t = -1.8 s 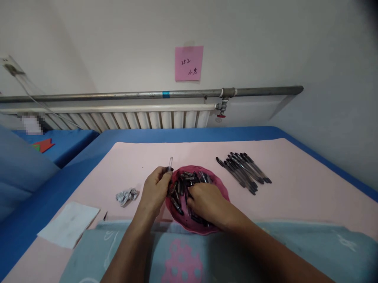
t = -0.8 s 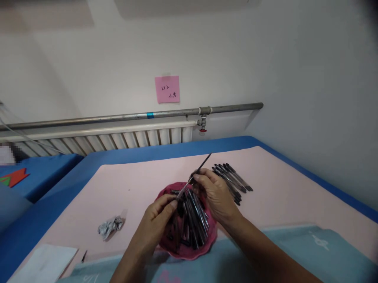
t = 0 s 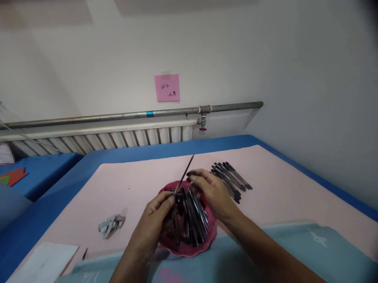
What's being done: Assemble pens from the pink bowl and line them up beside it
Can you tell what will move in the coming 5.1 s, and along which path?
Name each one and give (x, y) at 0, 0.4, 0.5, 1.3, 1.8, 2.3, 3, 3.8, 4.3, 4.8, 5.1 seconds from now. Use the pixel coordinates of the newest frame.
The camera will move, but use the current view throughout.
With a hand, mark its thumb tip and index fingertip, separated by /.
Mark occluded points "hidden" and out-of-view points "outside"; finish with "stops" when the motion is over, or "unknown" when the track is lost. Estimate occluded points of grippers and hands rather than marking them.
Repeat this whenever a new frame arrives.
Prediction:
clear pen barrel: (173, 198) (163, 198) (164, 199) (165, 195) (162, 192) stops
thin black ink refill: (185, 173) (150, 167) (154, 175) hidden hidden hidden hidden hidden hidden hidden hidden
left hand: (175, 197)/(177, 196) (162, 189)/(162, 186) (162, 190)/(161, 186) (165, 192)/(162, 185) (162, 190)/(159, 184) (163, 191)/(161, 185) (162, 191)/(158, 188) (163, 191)/(160, 190) stops
right hand: (192, 176)/(188, 178) (205, 201)/(204, 208) (203, 204)/(203, 211) (201, 202)/(199, 200) (202, 194)/(199, 194) (202, 205)/(201, 206) (185, 197)/(187, 194) (187, 206)/(179, 203) (186, 207)/(179, 210) (183, 202)/(180, 200) (181, 204)/(179, 204)

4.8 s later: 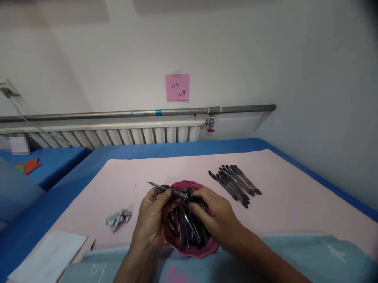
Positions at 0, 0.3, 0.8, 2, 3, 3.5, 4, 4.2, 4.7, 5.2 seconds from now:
clear pen barrel: (171, 191) (171, 191) (170, 192) (146, 194) (149, 192) (150, 191) (150, 192) (152, 192) (151, 192) (157, 193)
left hand: (173, 189)/(168, 188) (174, 189)/(168, 190) (175, 189)/(169, 189) (149, 181)/(153, 179) (151, 180)/(157, 182) (152, 180)/(157, 182) (153, 181)/(159, 183) (155, 181)/(160, 183) (154, 182)/(158, 183) (161, 184)/(164, 187)
right hand: (192, 202)/(190, 199) (190, 204)/(188, 204) (190, 204)/(188, 209) (188, 205)/(184, 208) (190, 214)/(187, 217) (194, 209)/(194, 214) (195, 205)/(194, 211) (195, 205)/(193, 211) (196, 201)/(191, 202) (186, 207)/(185, 206)

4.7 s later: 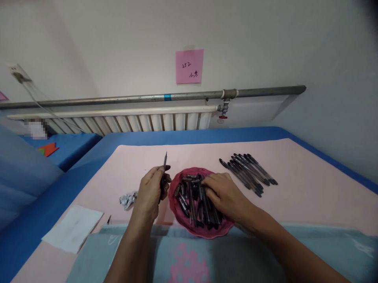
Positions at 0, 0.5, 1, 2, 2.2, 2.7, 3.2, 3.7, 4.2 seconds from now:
clear pen barrel: (163, 176) (169, 177) (184, 181) (188, 186) (187, 186) (186, 186) (169, 181) (167, 179) (170, 181)
black pen grip section: hidden hidden (208, 165) (198, 177) (198, 178) (195, 179) (174, 166) (172, 165) (175, 168)
left hand: (166, 166)/(170, 167) (172, 169)/(176, 172) (188, 178)/(187, 187) (192, 184)/(197, 184) (194, 184)/(197, 184) (193, 184)/(196, 182) (174, 169)/(173, 177) (172, 169)/(172, 176) (174, 171)/(176, 177)
right hand: (208, 187)/(202, 188) (196, 193)/(195, 192) (210, 163)/(207, 163) (201, 176)/(201, 178) (200, 178)/(201, 180) (197, 181)/(197, 183) (191, 197)/(179, 195) (195, 195)/(190, 196) (185, 195)/(185, 195)

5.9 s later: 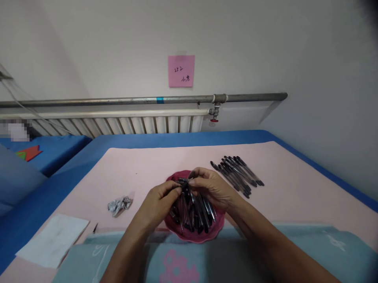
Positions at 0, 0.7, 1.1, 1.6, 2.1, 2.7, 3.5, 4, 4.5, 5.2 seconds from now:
clear pen barrel: (176, 189) (176, 188) (176, 188) (176, 188) (176, 188) (176, 188) (168, 186) (162, 184) (165, 183) (178, 191)
black pen grip section: (184, 184) (183, 182) (183, 182) (183, 182) (183, 182) (182, 182) (174, 178) (169, 175) (171, 176) hidden
black pen cap: hidden hidden hidden hidden hidden hidden hidden hidden (193, 175) (187, 183)
right hand: (189, 182)/(192, 179) (189, 175)/(188, 180) (189, 176)/(189, 181) (188, 179)/(188, 182) (188, 179)/(188, 181) (188, 179)/(191, 183) (182, 198)/(177, 198) (174, 216)/(170, 215) (193, 179)/(191, 172) (189, 178)/(189, 183)

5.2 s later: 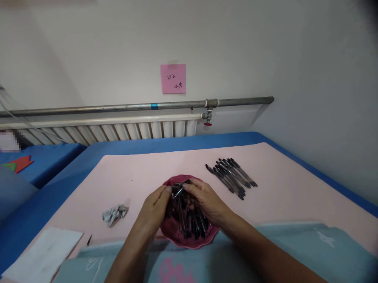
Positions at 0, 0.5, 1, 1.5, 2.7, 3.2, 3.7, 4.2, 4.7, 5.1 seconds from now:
clear pen barrel: (172, 197) (181, 189) hidden hidden hidden hidden hidden hidden hidden hidden
black pen cap: (182, 188) (189, 180) hidden hidden hidden hidden hidden hidden hidden hidden
clear pen barrel: hidden hidden hidden hidden (174, 194) (163, 192) (163, 195) (179, 193) (179, 194) (172, 192)
thin black ink refill: hidden hidden hidden hidden hidden hidden (183, 178) (206, 166) (204, 169) (186, 167)
left hand: (172, 186)/(175, 199) (176, 185)/(181, 194) (176, 186)/(179, 198) (174, 188)/(175, 198) (175, 189)/(177, 192) (164, 183)/(165, 188) (165, 184)/(170, 183) (181, 193)/(187, 186) (183, 194)/(189, 190) (177, 188)/(179, 187)
right hand: (183, 183)/(184, 188) (182, 191)/(181, 189) (226, 171)/(223, 173) (215, 173)/(212, 174) (186, 196)/(181, 193) (176, 221)/(178, 212) (186, 191)/(185, 194) (196, 173)/(199, 175) (196, 177)/(197, 178) (191, 181)/(188, 180)

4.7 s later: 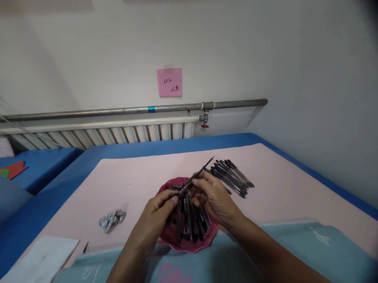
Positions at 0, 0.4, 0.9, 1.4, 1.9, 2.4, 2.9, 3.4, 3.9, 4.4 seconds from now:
clear pen barrel: (176, 197) (169, 196) (145, 190) (143, 190) (145, 190) (148, 194) (164, 196) (161, 191) stops
thin black ink refill: (200, 171) (182, 170) (137, 166) hidden hidden hidden hidden hidden hidden hidden
left hand: (180, 197)/(186, 193) (174, 192)/(176, 190) (141, 178)/(144, 174) (140, 177)/(144, 174) (144, 178)/(147, 175) (147, 179)/(150, 177) (165, 185)/(164, 180) (159, 184)/(156, 181) stops
right hand: (192, 180)/(194, 181) (187, 184)/(185, 183) (181, 203)/(176, 205) (172, 213)/(168, 214) (167, 218)/(164, 215) (169, 205)/(164, 207) (176, 198)/(172, 193) (182, 205)/(172, 196) (179, 206)/(172, 196) (178, 203)/(175, 200)

